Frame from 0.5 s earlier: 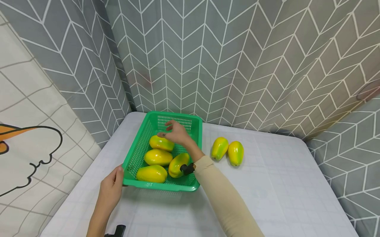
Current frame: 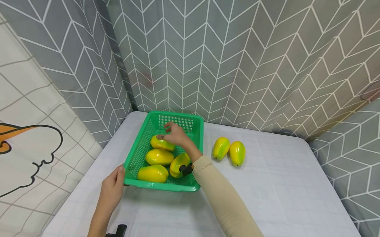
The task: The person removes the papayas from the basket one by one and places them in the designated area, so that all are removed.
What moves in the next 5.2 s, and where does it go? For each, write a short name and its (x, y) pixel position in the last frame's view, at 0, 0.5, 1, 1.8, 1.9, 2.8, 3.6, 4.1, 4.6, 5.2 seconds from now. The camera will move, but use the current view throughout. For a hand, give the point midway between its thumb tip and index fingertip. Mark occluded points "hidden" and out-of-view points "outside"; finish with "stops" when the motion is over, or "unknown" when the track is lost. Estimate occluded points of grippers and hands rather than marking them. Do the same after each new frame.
yellow-green papaya: (163, 143) (163, 143) (163, 143) (162, 143) (162, 143) (163, 140) (172, 130) (185, 127) (194, 125) (206, 128)
right hand: (158, 132) (157, 134) (158, 136) (156, 139) (156, 139) (158, 133) (169, 123) (183, 119) (193, 118) (206, 121)

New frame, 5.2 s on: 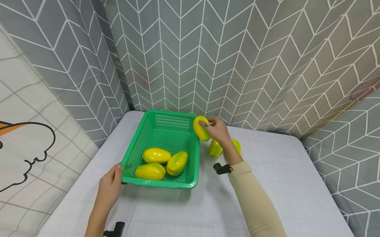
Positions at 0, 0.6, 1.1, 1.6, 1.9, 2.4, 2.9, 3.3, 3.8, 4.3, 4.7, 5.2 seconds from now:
yellow-green papaya: (202, 128) (216, 129) (227, 131) (237, 135) (243, 138) (251, 142) (252, 148) (250, 151) stops
right hand: (203, 122) (218, 123) (229, 125) (241, 128) (247, 131) (256, 136) (257, 143) (255, 147) (254, 150) (255, 150) (258, 144) (256, 133)

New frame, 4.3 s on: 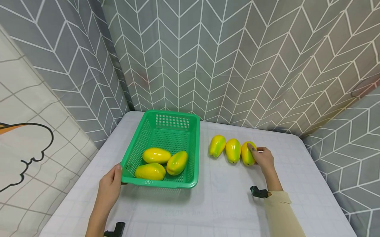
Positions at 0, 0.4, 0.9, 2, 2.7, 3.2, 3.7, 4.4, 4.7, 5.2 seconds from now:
right hand: (255, 149) (258, 143) (256, 132) (225, 117) (203, 117) (188, 118) (179, 122) (168, 139) (168, 146) (165, 155)

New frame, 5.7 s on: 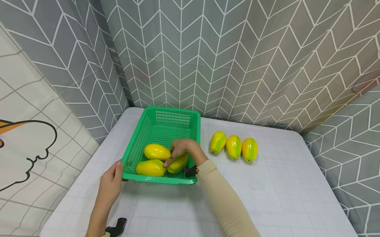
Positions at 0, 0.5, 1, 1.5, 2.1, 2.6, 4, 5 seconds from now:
yellow-green papaya: (178, 161) (178, 161) (178, 161) (181, 157) (180, 151) (178, 142) (204, 136) (217, 149)
right hand: (166, 160) (169, 166) (170, 166) (171, 160) (172, 152) (171, 143) (202, 134) (216, 149)

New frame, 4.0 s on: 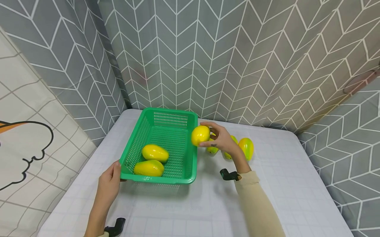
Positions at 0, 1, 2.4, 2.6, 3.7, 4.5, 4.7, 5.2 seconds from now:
yellow-green papaya: (201, 136) (214, 149) (214, 166) stops
right hand: (199, 134) (213, 149) (212, 166) (211, 168) (216, 165) (214, 149) (209, 142) (198, 132)

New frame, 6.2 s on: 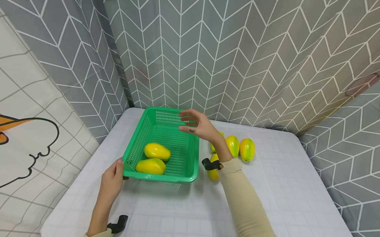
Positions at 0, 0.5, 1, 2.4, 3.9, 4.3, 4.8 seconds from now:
yellow-green papaya: (157, 152) (157, 152) (157, 152) (157, 152) (157, 151) (157, 147) (165, 139)
right hand: (178, 121) (167, 120) (158, 123) (144, 140) (144, 148) (147, 141) (158, 129)

